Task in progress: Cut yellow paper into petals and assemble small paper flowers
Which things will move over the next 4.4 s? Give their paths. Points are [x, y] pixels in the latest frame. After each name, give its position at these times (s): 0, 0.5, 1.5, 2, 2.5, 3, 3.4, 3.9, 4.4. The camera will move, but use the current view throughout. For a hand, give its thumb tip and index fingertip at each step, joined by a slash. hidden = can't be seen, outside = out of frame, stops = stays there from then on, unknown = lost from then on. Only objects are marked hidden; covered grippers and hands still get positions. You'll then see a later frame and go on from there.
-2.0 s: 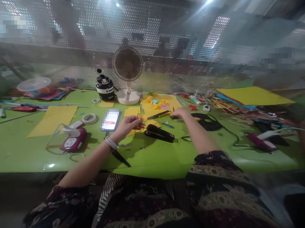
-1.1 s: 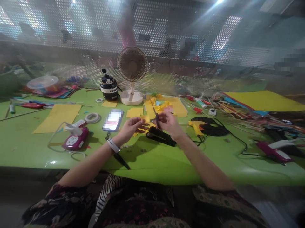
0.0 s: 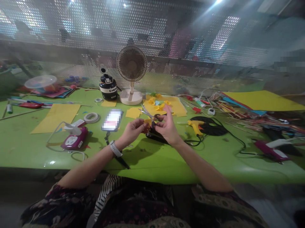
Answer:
black-handled scissors: [152, 118] [154, 118] [154, 124] stops
small folded yellow paper: [147, 122] [147, 122] [143, 116] stops
left hand: [150, 125]/[148, 124] [150, 127]/[146, 123] [142, 117]/[140, 118] [143, 118]/[141, 119] [143, 118]/[142, 119] [144, 118]/[141, 119] [143, 117]/[140, 118] [142, 117]/[140, 118] [144, 120]/[143, 121]
right hand: [152, 125]/[167, 104] [152, 125]/[164, 105] [150, 134]/[156, 131] [149, 135]/[156, 133] [149, 133]/[156, 133] [148, 134]/[157, 133] [149, 133]/[157, 133] [150, 133]/[158, 134] [151, 134]/[159, 134]

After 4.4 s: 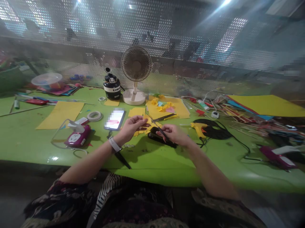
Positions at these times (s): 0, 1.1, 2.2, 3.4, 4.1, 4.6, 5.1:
black-handled scissors: [158, 127] [161, 126] [170, 123] [167, 125] [169, 128] stops
small folded yellow paper: [146, 118] [145, 117] [144, 116] [144, 118] [153, 126] [150, 128] [145, 129]
left hand: [147, 121]/[145, 121] [143, 118]/[142, 117] [142, 118]/[140, 113] [142, 119]/[141, 116] [152, 131]/[154, 122] [150, 127]/[149, 122] [142, 128]/[145, 122]
right hand: [154, 135]/[161, 135] [156, 132]/[162, 133] [166, 126]/[172, 126] [167, 128]/[171, 127] [155, 129]/[155, 128] [153, 132]/[149, 131] [153, 132]/[148, 131]

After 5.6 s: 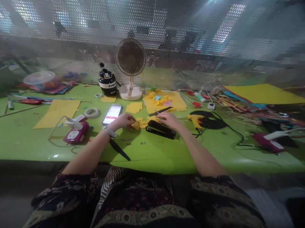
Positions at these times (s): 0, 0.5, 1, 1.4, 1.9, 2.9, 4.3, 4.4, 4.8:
small yellow paper piece: [153, 118] [152, 118] [154, 114] [140, 114] [144, 116] [143, 119] stops
left hand: [135, 125]/[136, 123] [139, 124]/[138, 121] [140, 117]/[138, 116] [137, 107]/[143, 115] [142, 115]/[141, 116] [142, 121]/[139, 121] [142, 121]/[138, 122] stops
right hand: [158, 120]/[156, 118] [157, 118]/[154, 119] [159, 112]/[156, 113] [148, 116]/[143, 116] [145, 120]/[143, 120] [145, 117]/[146, 119] [144, 119]/[144, 110] stops

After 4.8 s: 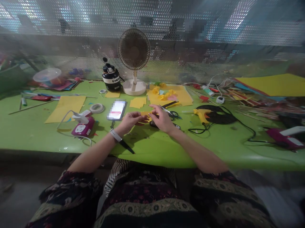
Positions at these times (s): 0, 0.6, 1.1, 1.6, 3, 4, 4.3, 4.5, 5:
right hand: [149, 114]/[147, 106] [149, 116]/[146, 107] [150, 115]/[147, 106] [150, 114]/[147, 108] [147, 118]/[146, 119] [147, 117]/[148, 117] stops

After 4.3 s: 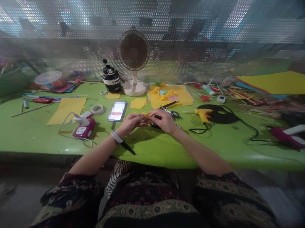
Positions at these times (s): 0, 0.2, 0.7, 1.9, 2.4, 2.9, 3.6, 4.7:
black-handled scissors: [171, 113] [171, 113] [171, 113] [171, 113] [171, 113] [171, 113] [169, 113] [155, 114]
small yellow paper piece: [146, 116] [146, 116] [147, 117] [148, 118] [148, 118] [146, 118] [145, 114] [142, 109]
left hand: [145, 118]/[147, 118] [147, 120]/[148, 118] [148, 121]/[150, 119] [147, 121]/[149, 120] [148, 122]/[150, 122] [149, 121]/[149, 125] [145, 115]/[144, 118] [141, 111]/[142, 114]
right hand: [148, 117]/[149, 118] [147, 118]/[149, 119] [147, 117]/[149, 118] [147, 117]/[150, 114] [148, 116]/[151, 118] [147, 116]/[151, 118] [172, 116]/[175, 116] [153, 122]/[161, 119]

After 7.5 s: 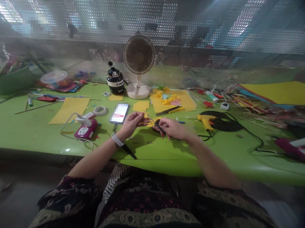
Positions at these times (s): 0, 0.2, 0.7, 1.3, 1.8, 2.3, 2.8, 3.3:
black-handled scissors: [155, 123] [155, 123] [155, 123] [174, 110] [171, 113] [172, 116] [177, 117] [177, 117]
left hand: [144, 114]/[143, 117] [144, 115]/[143, 117] [144, 114]/[143, 117] [139, 111]/[142, 115] [143, 115]/[143, 116] [144, 115]/[141, 116] [150, 125]/[149, 123] [143, 115]/[142, 116]
right hand: [150, 129]/[160, 129] [151, 129]/[159, 130] [150, 129]/[158, 129] [172, 114]/[177, 116] [172, 117]/[175, 117] [174, 118]/[175, 118] [153, 123]/[152, 123] [157, 117]/[157, 120]

